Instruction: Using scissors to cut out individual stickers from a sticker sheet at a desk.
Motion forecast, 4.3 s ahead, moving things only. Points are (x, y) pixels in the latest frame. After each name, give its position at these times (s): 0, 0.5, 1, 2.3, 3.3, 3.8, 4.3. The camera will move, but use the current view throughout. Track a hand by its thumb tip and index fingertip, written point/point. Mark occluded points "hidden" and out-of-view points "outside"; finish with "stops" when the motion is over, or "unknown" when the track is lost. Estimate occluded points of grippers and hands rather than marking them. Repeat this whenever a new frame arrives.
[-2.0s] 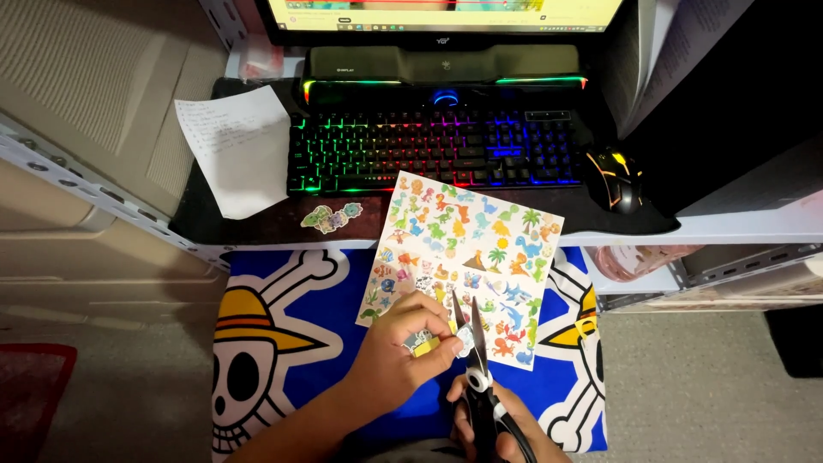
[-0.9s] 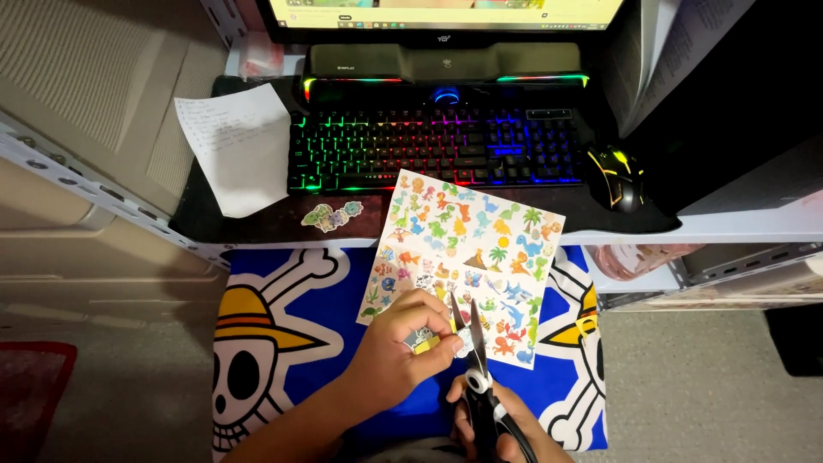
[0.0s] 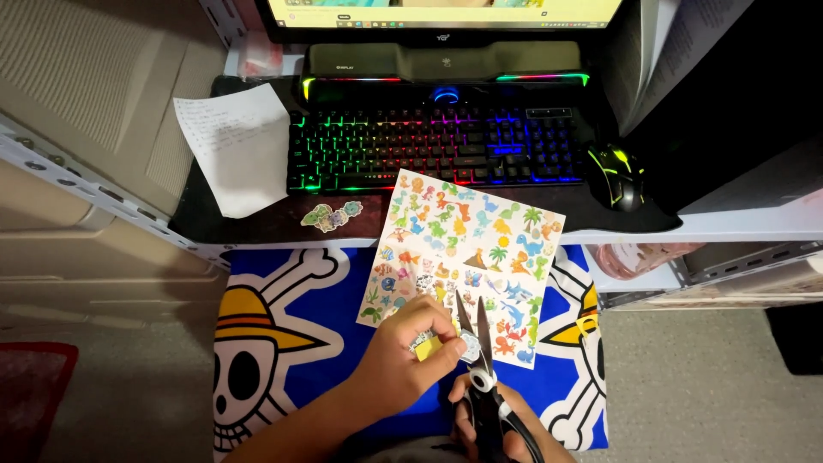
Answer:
left hand: (457, 351)/(445, 351) (458, 348)/(447, 346) (463, 352)/(448, 354) (472, 359)/(448, 370) (467, 353)/(453, 354) (469, 355)/(453, 360) (455, 348)/(447, 349)

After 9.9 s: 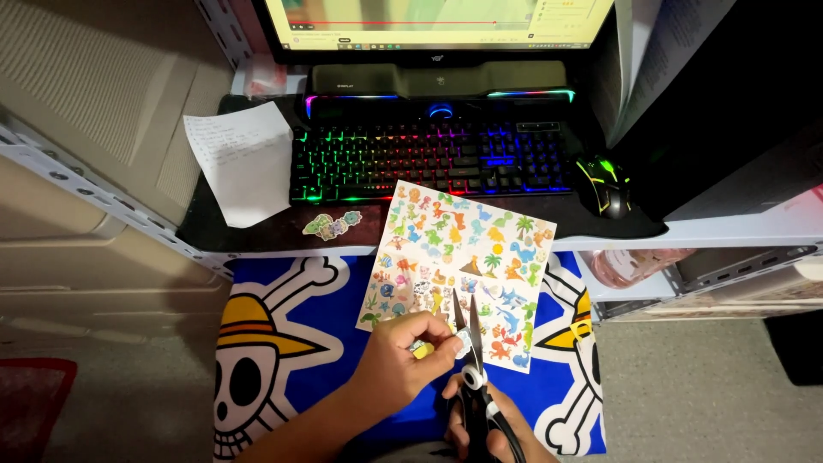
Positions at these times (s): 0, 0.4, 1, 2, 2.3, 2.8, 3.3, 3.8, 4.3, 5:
left hand: (455, 351)/(446, 353) (453, 348)/(448, 351) (455, 350)/(448, 351) (456, 351)/(448, 362) (460, 355)/(447, 366) stops

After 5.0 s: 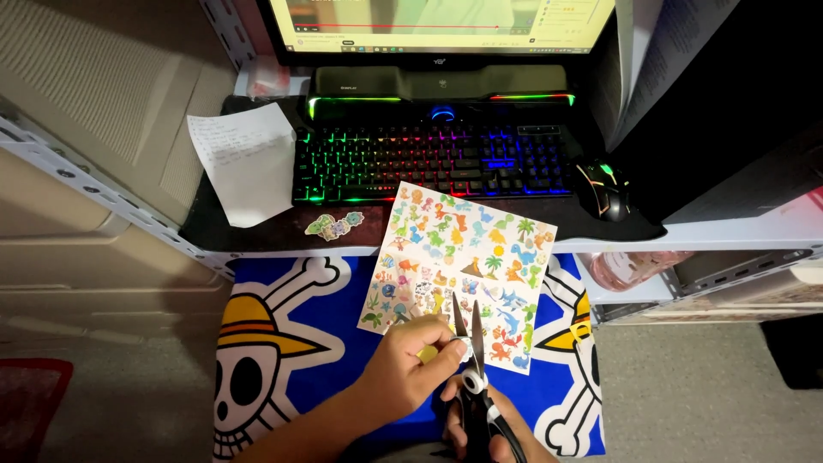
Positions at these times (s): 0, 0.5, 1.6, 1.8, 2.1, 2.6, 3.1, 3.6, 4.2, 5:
small white sticker cutout: (463, 349) (468, 351) (465, 352) (465, 352) (467, 354) (466, 354) (466, 355) (464, 355) (460, 344) (439, 336)
left hand: (462, 353)/(444, 369) (463, 357)/(451, 377) (459, 355)/(444, 374) (458, 357)/(443, 375) (462, 359)/(450, 379) (459, 357)/(440, 376) (460, 359)/(441, 372) (458, 358)/(442, 369) (466, 359)/(448, 369) (432, 343)/(426, 342)
right hand: (507, 437)/(443, 395) (508, 433)/(445, 392) (502, 432)/(444, 394) (505, 436)/(444, 395) (507, 436)/(446, 392) (507, 438)/(445, 396) (506, 438)/(445, 394) (508, 440)/(444, 396) (504, 433)/(445, 393) (497, 423)/(433, 391)

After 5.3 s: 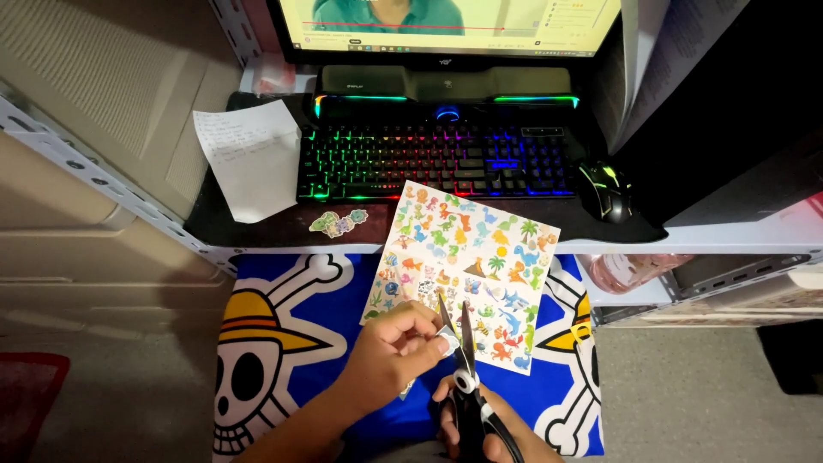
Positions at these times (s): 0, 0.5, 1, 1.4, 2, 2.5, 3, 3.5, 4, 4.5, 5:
small white sticker cutout: (447, 341) (452, 343) (452, 341) (454, 341) (455, 341) (454, 342) (453, 343) (454, 341) (458, 342) (460, 343) (464, 346)
left hand: (441, 352)/(431, 351) (446, 354)/(437, 354) (447, 353)/(438, 354) (447, 353)/(438, 354) (447, 350)/(438, 350) (447, 346)/(439, 347) (448, 346)/(435, 347) (449, 346)/(436, 345) (451, 352)/(438, 352) (457, 358)/(440, 361) (464, 362)/(441, 370)

